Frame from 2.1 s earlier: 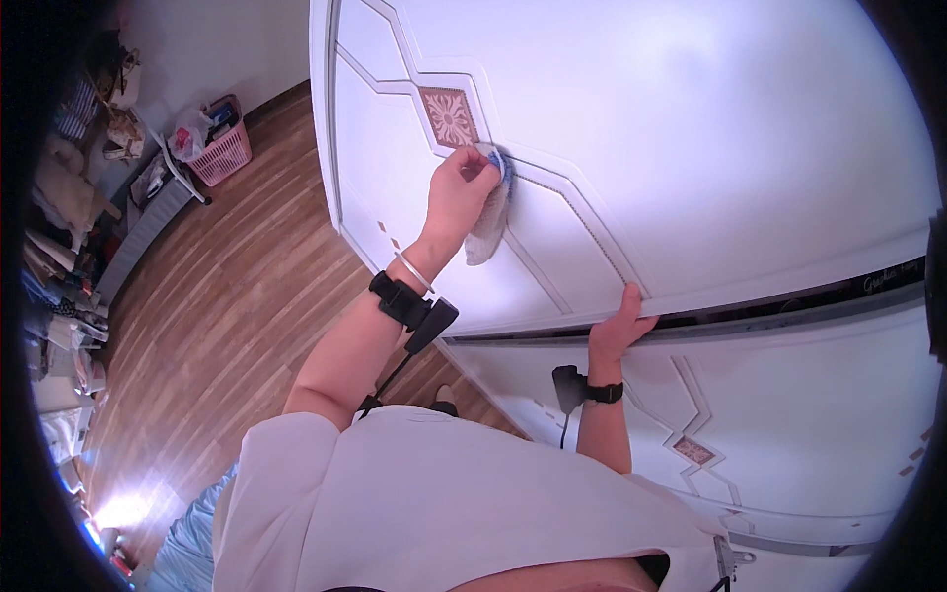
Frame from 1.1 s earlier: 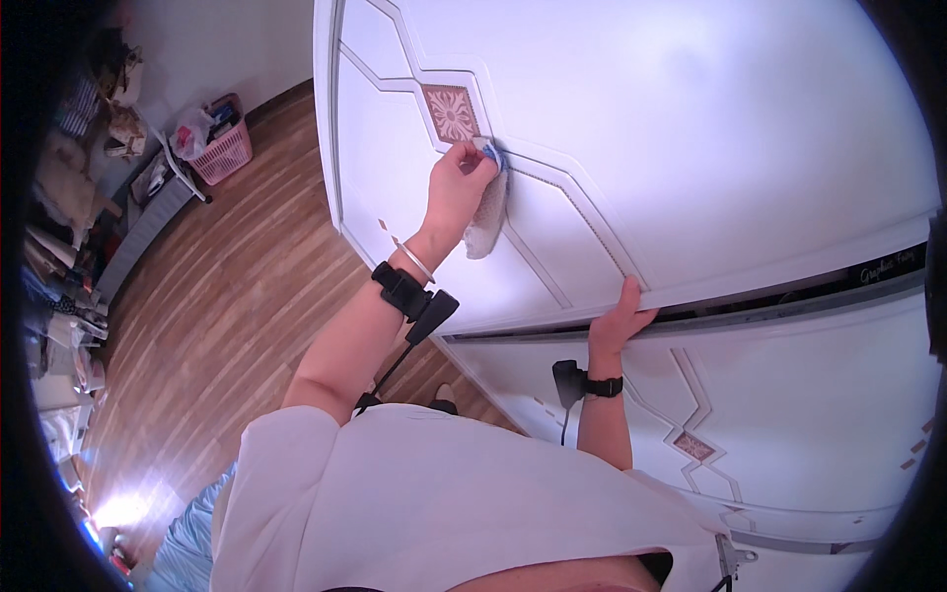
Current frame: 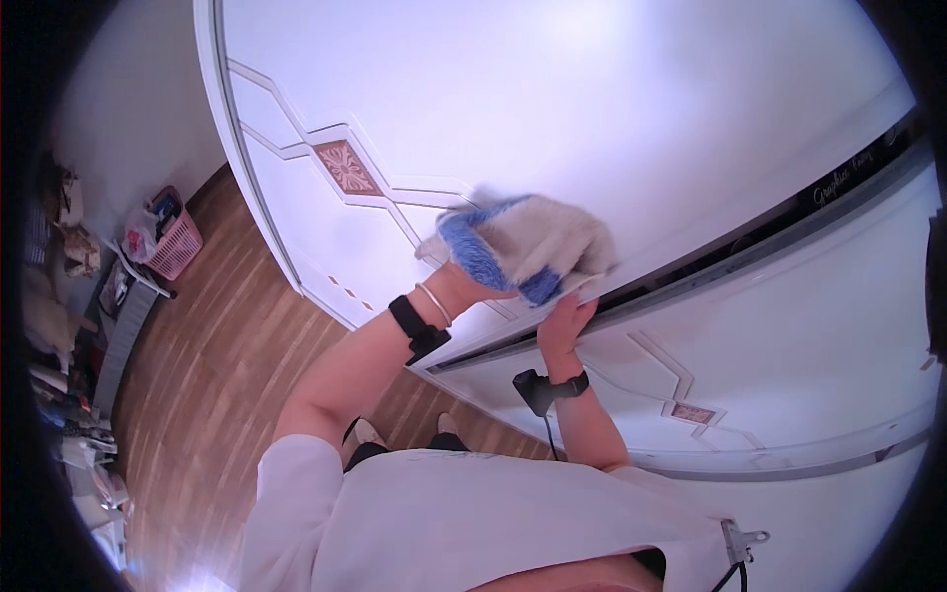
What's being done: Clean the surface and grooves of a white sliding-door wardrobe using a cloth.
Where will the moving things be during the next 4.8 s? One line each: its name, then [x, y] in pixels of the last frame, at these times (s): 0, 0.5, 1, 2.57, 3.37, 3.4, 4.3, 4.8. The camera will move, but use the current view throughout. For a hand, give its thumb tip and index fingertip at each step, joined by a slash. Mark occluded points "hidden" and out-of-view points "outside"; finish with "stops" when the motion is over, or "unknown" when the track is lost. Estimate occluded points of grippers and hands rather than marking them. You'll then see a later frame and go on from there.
beige and blue cloth: [530, 246] [493, 216] [494, 191] [480, 217] [497, 195] [497, 184] [595, 219] [306, 174]
left hand: [543, 263]/[553, 238] [548, 261]/[557, 237] [542, 235]/[549, 197] [513, 260]/[519, 222] [517, 254]/[526, 202] [515, 250]/[522, 201] [605, 263]/[626, 225] [311, 158]/[295, 146]
right hand: [566, 281]/[574, 262] [552, 285]/[570, 258] [547, 281]/[564, 259] [546, 279]/[564, 260] [547, 279]/[564, 259] [546, 277]/[563, 257] [656, 322]/[684, 267] [622, 257]/[655, 238]

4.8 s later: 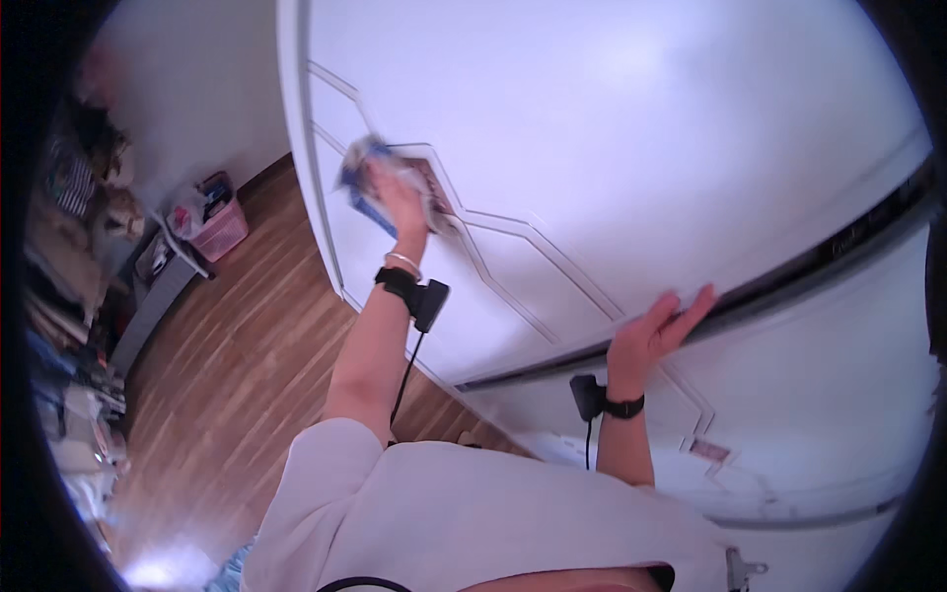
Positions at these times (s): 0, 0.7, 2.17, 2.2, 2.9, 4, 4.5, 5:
beige and blue cloth: [388, 184] [564, 329] [868, 244] [882, 233] hidden hidden hidden hidden
left hand: [395, 170]/[380, 156] [592, 373]/[603, 350] [848, 286]/[871, 255] [869, 273]/[889, 237] unknown
right hand: [667, 297]/[698, 283] [653, 382]/[660, 385] [744, 434]/[740, 436] [743, 431]/[740, 434] [785, 439]/[784, 443] [880, 445]/[886, 443] unknown

